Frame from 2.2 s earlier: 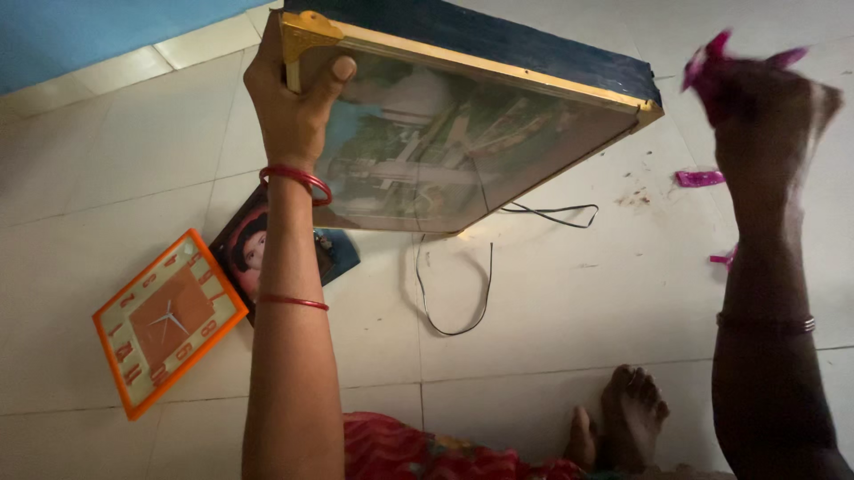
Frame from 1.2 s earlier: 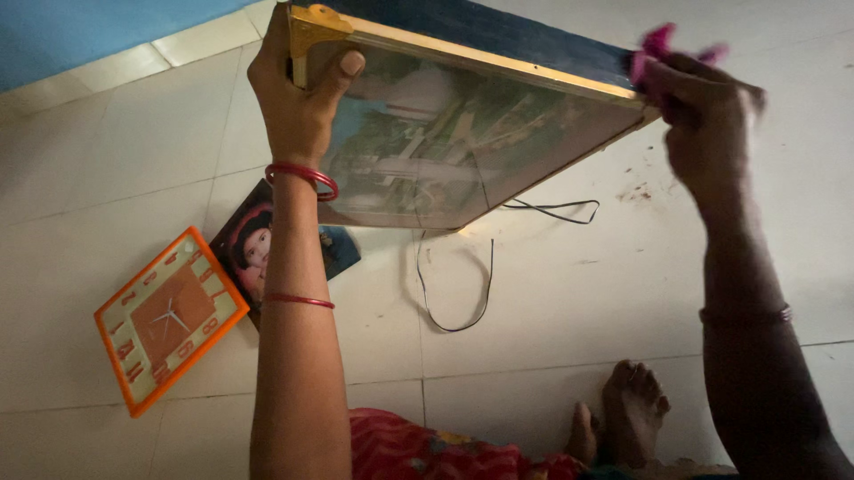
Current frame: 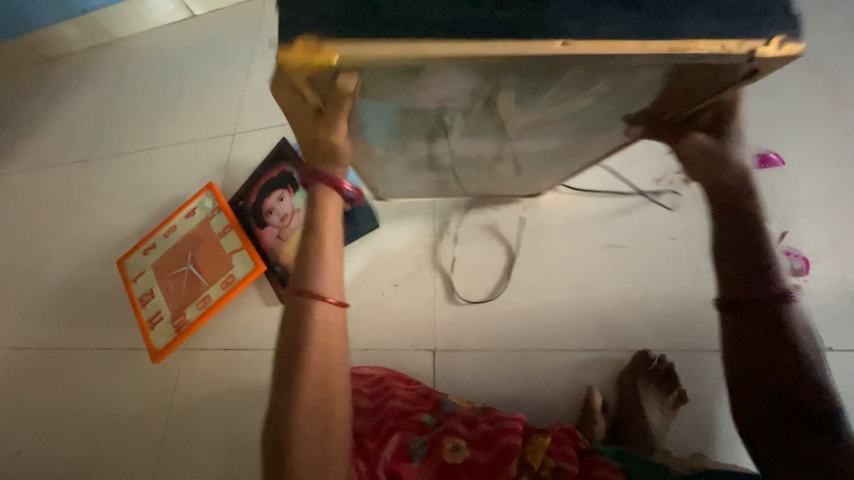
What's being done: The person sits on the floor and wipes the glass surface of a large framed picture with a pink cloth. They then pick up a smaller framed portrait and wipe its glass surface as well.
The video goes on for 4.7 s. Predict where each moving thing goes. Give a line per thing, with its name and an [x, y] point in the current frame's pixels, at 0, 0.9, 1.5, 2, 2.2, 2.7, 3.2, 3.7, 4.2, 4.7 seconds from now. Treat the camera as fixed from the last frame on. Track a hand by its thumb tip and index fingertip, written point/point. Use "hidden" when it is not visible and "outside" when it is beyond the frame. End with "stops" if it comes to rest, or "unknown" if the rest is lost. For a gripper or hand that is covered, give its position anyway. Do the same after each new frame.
large gold-edged framed picture: [514, 93] [475, 93] [441, 99] [429, 106] [429, 104] [434, 101] stops
pink cloth: [694, 113] [601, 63] [515, 17] [438, 9] [425, 15] [485, 4] outside outside outside [540, 35]
left hand: [349, 81]/[310, 47] [257, 152]/[220, 130] unknown
right hand: [631, 128]/[641, 104] [567, 64]/[582, 39] [485, 85]/outside [446, 53]/outside [428, 63]/outside outside [490, 43]/[453, 9] [469, 62]/outside [473, 13]/outside [513, 48]/[489, 36]

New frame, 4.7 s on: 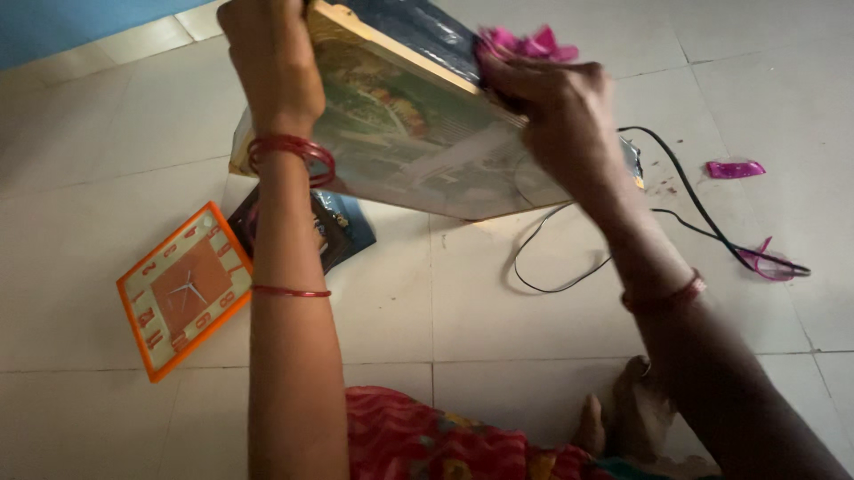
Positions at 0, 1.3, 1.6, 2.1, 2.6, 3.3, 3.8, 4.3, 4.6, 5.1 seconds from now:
pink cloth: [523, 51] [514, 56] [561, 60] [586, 112] [556, 81] [592, 120] [598, 131] [643, 154] [645, 155] [656, 152]
left hand: [294, 16]/outside [285, 4]/outside [275, 5]/outside [262, 4]/outside outside [268, 0]/outside [283, 5]/outside [274, 3]/outside [279, 5]/outside [272, 14]/outside
right hand: [498, 64]/[473, 54] [519, 100]/[469, 84] [572, 89]/[532, 64] [578, 120]/[559, 98] [551, 112]/[523, 85] [588, 158]/[560, 125] [606, 156]/[585, 130] [638, 172]/[629, 150] [631, 173]/[620, 147] [660, 182]/[650, 161]

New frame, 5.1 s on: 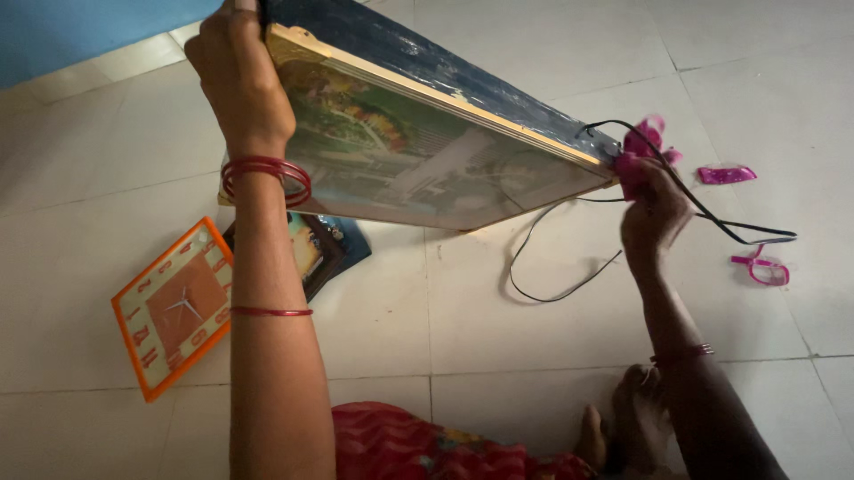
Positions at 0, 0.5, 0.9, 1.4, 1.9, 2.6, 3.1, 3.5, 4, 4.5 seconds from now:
pink cloth: [643, 153] [621, 166] [610, 151] [628, 156] [626, 187] [611, 172] [583, 165] [576, 168] [499, 133] [525, 139]
left hand: [251, 33]/[253, 2] [268, 39]/[263, 2] [264, 29]/outside [267, 32]/outside [262, 30]/outside [271, 34]/outside [270, 11]/[277, 2] [277, 22]/outside [281, 13]/outside [280, 2]/[287, 6]
right hand: [648, 183]/[637, 162] [651, 148]/[639, 139] [608, 158]/[603, 146] [650, 157]/[645, 152] [644, 168]/[644, 165] [615, 172]/[609, 157] [584, 170]/[585, 142] [577, 167]/[586, 132] [499, 136]/[511, 109] [533, 126]/[531, 112]

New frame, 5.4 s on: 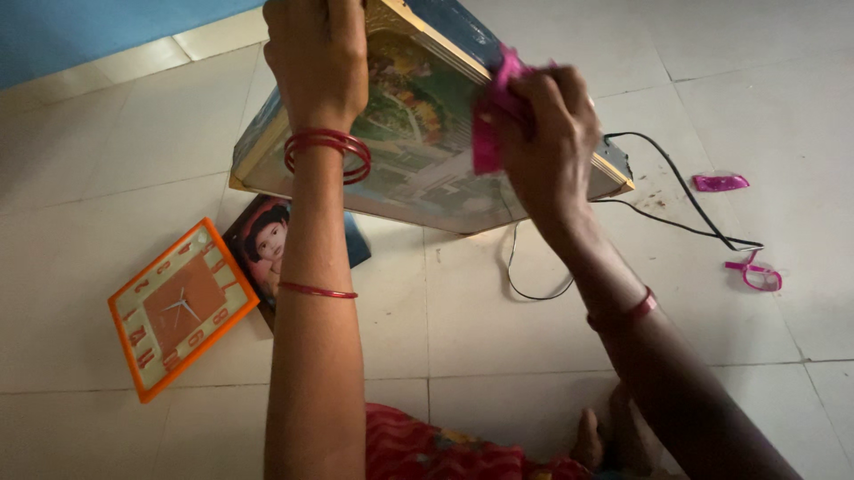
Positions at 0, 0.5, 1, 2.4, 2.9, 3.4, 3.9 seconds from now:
pink cloth: [498, 111] [521, 121] [438, 61] [522, 120] [482, 68] [546, 114] [616, 164]
left hand: outside outside outside outside outside outside [330, 3]/outside
right hand: [499, 100]/[515, 92] [522, 117]/[538, 103] [432, 63]/[463, 35] [529, 112]/[526, 91] [499, 52]/[479, 24] [553, 98]/[539, 82] [617, 144]/[610, 130]

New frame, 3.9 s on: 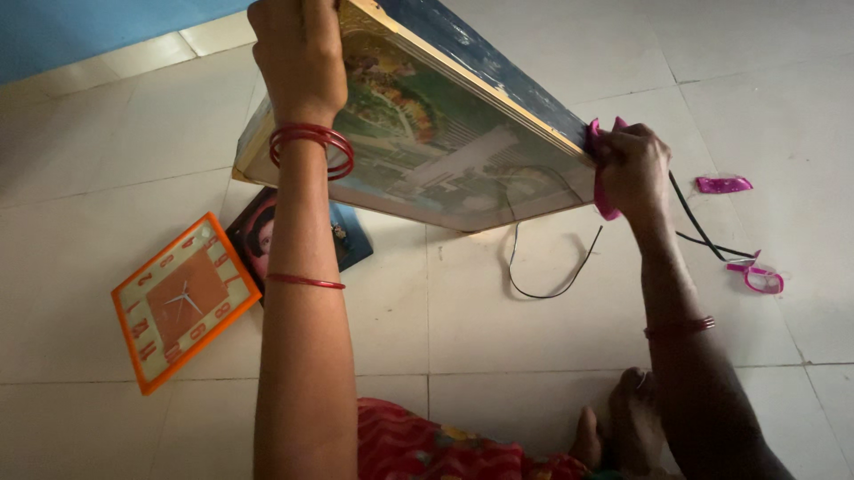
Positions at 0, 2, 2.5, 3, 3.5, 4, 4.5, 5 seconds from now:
large gold-edged framed picture: [430, 120] [491, 126] [514, 133] [531, 152] [516, 154] [466, 131] [449, 149] [470, 182]
pink cloth: [603, 163] [628, 145] [634, 181] [642, 197] [645, 200] [627, 116] [540, 79] [512, 114]
right hand: [604, 144]/[597, 130] [570, 182]/[619, 116] [611, 195]/[628, 144] [616, 199]/[638, 168] [619, 203]/[635, 185] [589, 153]/[602, 140] [492, 117]/[500, 109] [481, 123]/[483, 117]

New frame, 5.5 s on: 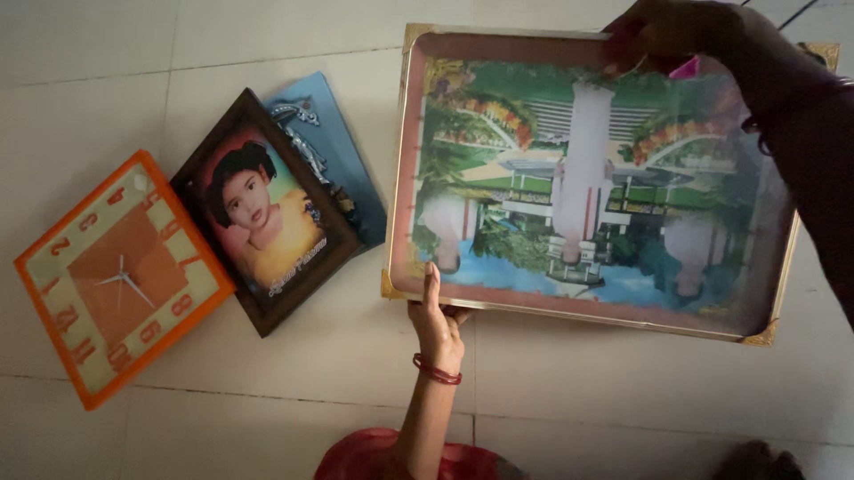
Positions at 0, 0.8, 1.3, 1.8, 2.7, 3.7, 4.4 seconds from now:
large gold-edged framed picture: [596, 180] [591, 188] [592, 194] [601, 185] [611, 193] [575, 193] [578, 189]
pink cloth: [667, 61] [636, 71] [620, 42] [586, 105] [596, 135] [573, 140] [598, 287]
left hand: [431, 265]/[433, 262] [435, 267]/[429, 270] [437, 270]/[430, 265] [443, 272]/[447, 266] [458, 276]/[458, 279] [444, 282]/[445, 283] [445, 277]/[445, 276]
right hand: [619, 62]/[611, 49] [594, 82]/[593, 62] [596, 34]/[592, 29] [588, 117]/[589, 116] [590, 165]/[581, 149] [571, 166]/[558, 158] [589, 311]/[580, 297]

